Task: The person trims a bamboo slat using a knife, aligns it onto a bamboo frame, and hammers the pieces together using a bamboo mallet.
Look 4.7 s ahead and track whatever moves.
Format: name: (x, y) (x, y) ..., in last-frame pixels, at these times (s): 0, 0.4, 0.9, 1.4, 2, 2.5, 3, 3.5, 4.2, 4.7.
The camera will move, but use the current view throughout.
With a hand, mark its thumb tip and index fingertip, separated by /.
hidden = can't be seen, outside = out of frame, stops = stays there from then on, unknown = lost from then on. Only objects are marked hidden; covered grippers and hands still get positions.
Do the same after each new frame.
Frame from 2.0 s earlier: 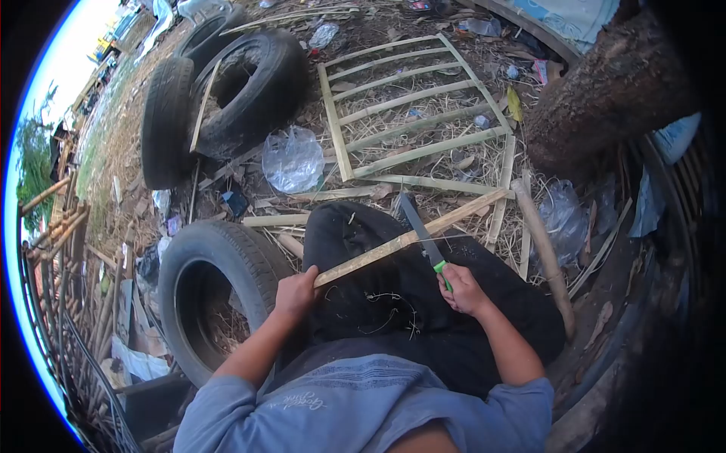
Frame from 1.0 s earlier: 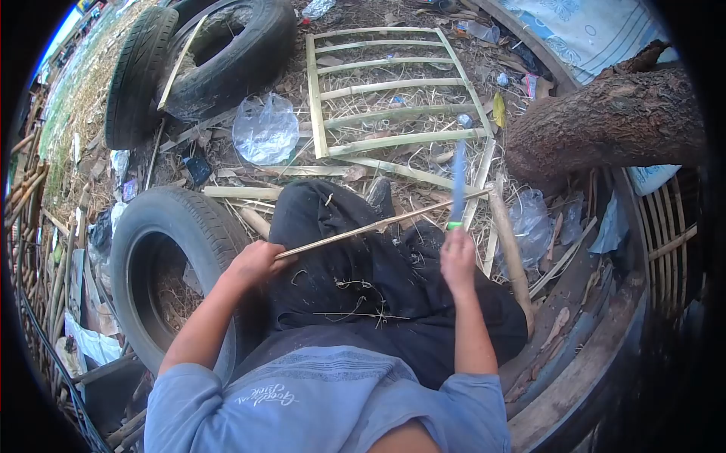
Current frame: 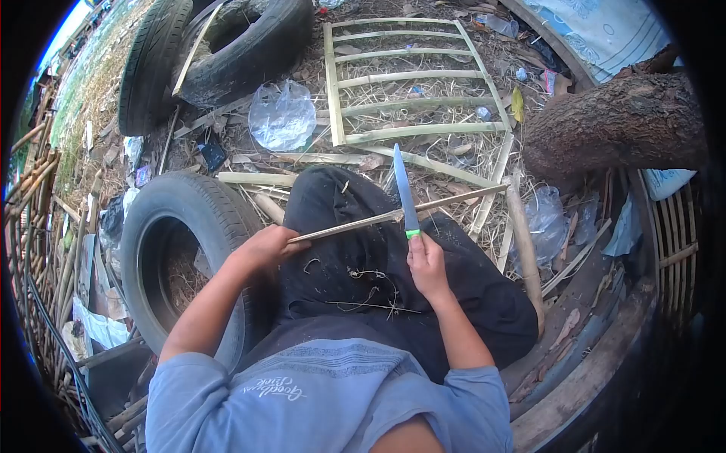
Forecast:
knife with green handle: (408, 208) (449, 215) (474, 251) (490, 255) (504, 232) (476, 228) (471, 222) (485, 217) (475, 217) (473, 220)
tan bamboo slat: (391, 216) (377, 132) (340, 201) (351, 251) (374, 249) (374, 238) stops
left hand: (308, 245)/(296, 247) (363, 250)/(362, 268) (406, 282)/(399, 276) (271, 231)/(270, 210) (310, 275)/(287, 278) (318, 273)/(295, 286) (323, 275)/(300, 281) stops
right hand: (414, 235)/(409, 251) (406, 262)/(420, 260) (423, 295)/(442, 293) (468, 293)/(481, 284) (504, 250)/(490, 264) (480, 245)/(472, 262) (479, 241)/(469, 259) (486, 236)/(477, 253) (478, 236)/(468, 254) (476, 239)/(466, 255)

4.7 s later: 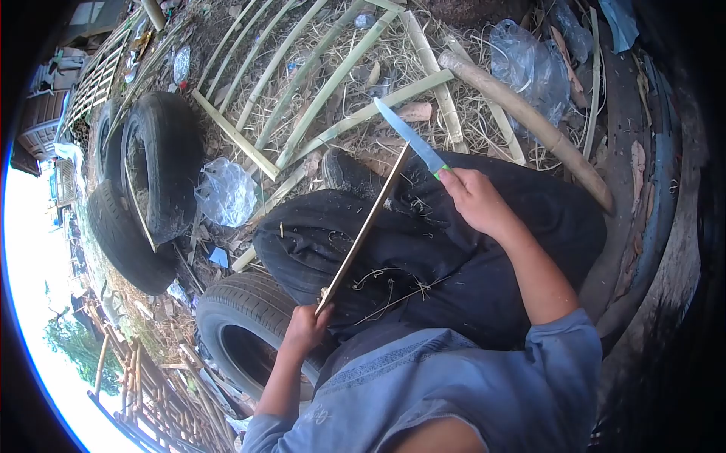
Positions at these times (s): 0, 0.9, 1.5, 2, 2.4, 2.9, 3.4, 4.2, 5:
knife with green handle: (422, 149) (399, 180) (414, 158) (425, 143) (422, 143) (420, 142) (422, 142) (553, 111) (409, 194)
tan bamboo slat: (358, 240) (360, 240) (357, 248) (362, 242) (361, 238) (360, 238) (360, 237) (335, 289) (354, 261)
left hand: (331, 305)/(319, 322) (331, 303)/(319, 321) (333, 306)/(323, 319) (334, 306)/(324, 320) (332, 305)/(322, 318) (332, 305)/(321, 319) (332, 305)/(321, 319) (426, 343)/(431, 322) (322, 331)/(314, 324)
right hand: (440, 171)/(450, 191) (417, 204)/(426, 217) (423, 185)/(431, 196) (437, 159)/(447, 183) (435, 160)/(443, 183) (434, 159)/(443, 185) (435, 158)/(437, 185) (576, 98)/(553, 116) (436, 218)/(441, 223)

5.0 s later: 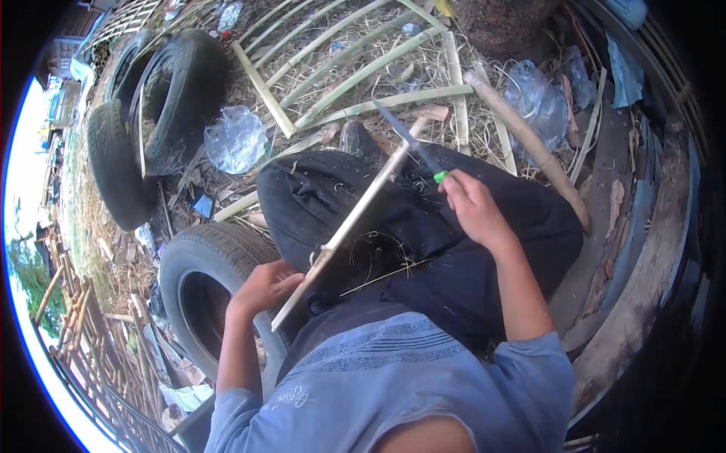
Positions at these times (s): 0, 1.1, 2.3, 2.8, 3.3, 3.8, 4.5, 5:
knife with green handle: (425, 156) (313, 183) hidden (546, 137) hidden hidden hidden hidden
tan bamboo slat: (349, 222) (322, 165) (328, 158) (308, 146) (341, 57) (284, 64) (286, 68) (279, 68)
left hand: (304, 279)/(294, 275) (300, 238)/(305, 257) (303, 239)/(308, 259) (308, 225)/(314, 239) (352, 66)/(366, 74) (291, 69)/(296, 74) (290, 81)/(297, 80) (288, 77)/(285, 85)
right hand: (445, 179)/(446, 190) (328, 190)/(351, 185) (433, 73)/(435, 88) (544, 141)/(557, 143) (551, 147)/(565, 134) (546, 147)/(556, 133) (553, 150)/(559, 146) (551, 148)/(557, 145)

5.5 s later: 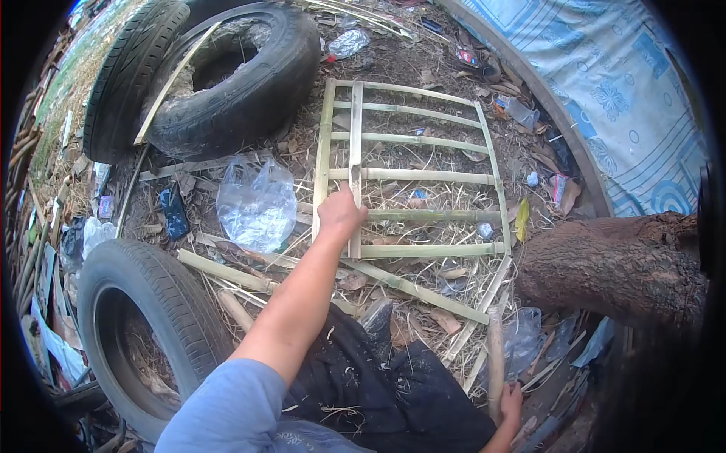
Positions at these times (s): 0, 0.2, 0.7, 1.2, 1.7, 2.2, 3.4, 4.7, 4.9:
tan bamboo slat: (355, 168) (356, 166) (357, 166) (365, 167) (361, 167) (367, 167) (367, 167) (372, 162) (381, 158)
bamboo lattice frame: (414, 176) (414, 176) (414, 176) (414, 176) (414, 176) (414, 176) (414, 176) (423, 171) (429, 169)
left hand: (364, 209)/(345, 196) (361, 201)/(354, 200) (354, 200)/(354, 199) (357, 200)/(355, 197) (360, 206)/(360, 196) (363, 203)/(361, 193) (364, 203)/(361, 200) (340, 198)/(332, 191) (350, 196)/(341, 181)

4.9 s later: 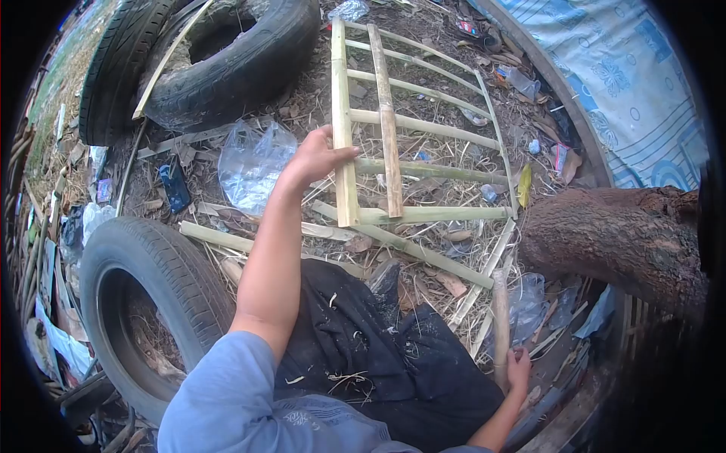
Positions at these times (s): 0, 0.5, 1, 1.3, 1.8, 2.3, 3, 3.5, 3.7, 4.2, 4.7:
tan bamboo slat: (387, 116) (398, 117) (373, 123) (367, 128) (363, 130) (363, 134) (364, 138) (388, 115) (406, 105) (401, 94) (425, 84)
bamboo lattice frame: (433, 129) (437, 129) (416, 132) (415, 137) (413, 140) (407, 140) (410, 140) (427, 124) (435, 114) (441, 107) (465, 104)
loose green bamboo strip: (411, 248) (411, 248) (411, 248) (411, 248) (411, 248) (411, 248) (411, 246) (410, 247) (392, 272) (398, 277) (393, 281)
left hand: (357, 152)/(347, 140) (363, 155)/(351, 134) (337, 160)/(331, 146) (332, 172)/(324, 161) (331, 177)/(322, 169) (329, 172)/(314, 167) (329, 182)/(307, 190) (333, 172)/(332, 178) (350, 145)/(356, 152) (331, 124)/(342, 126) (363, 129)/(372, 130)
right hand: (510, 353)/(515, 350) (419, 222)/(433, 205) (371, 209)/(382, 199) (367, 213)/(380, 204) (367, 213)/(379, 209) (365, 216)/(380, 205) (398, 245)/(410, 233) (415, 257)/(419, 240) (406, 282)/(408, 264) (426, 290)/(435, 268) (459, 246)/(471, 233)

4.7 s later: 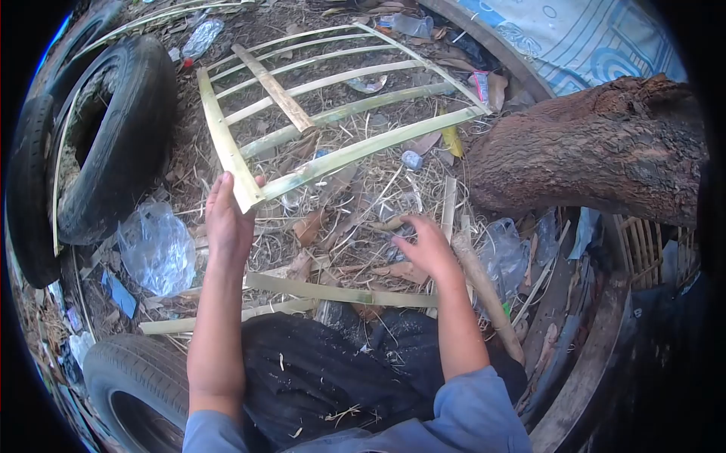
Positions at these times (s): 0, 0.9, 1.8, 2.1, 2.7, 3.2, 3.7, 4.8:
tan bamboo slat: (272, 86) (288, 92) (284, 91) (282, 95) (281, 102) (274, 105) (276, 108) (283, 135)
bamboo lattice frame: (327, 84) (334, 92) (327, 98) (323, 99) (318, 105) (315, 113) (313, 116) (313, 120)
left hand: (225, 174)/(237, 168) (247, 175)/(255, 174) (291, 202)/(263, 201) (287, 215)/(254, 208) (283, 220)/(249, 217) (287, 194)/(283, 167) (310, 219)/(305, 203) (309, 217)/(308, 215)
right hand: (396, 239)/(406, 217) (417, 222)/(423, 207) (398, 171)/(415, 158) (404, 155)/(408, 153) (401, 162)/(407, 155) (388, 176)/(396, 167) (328, 174)/(341, 152) (321, 211)/(335, 204)

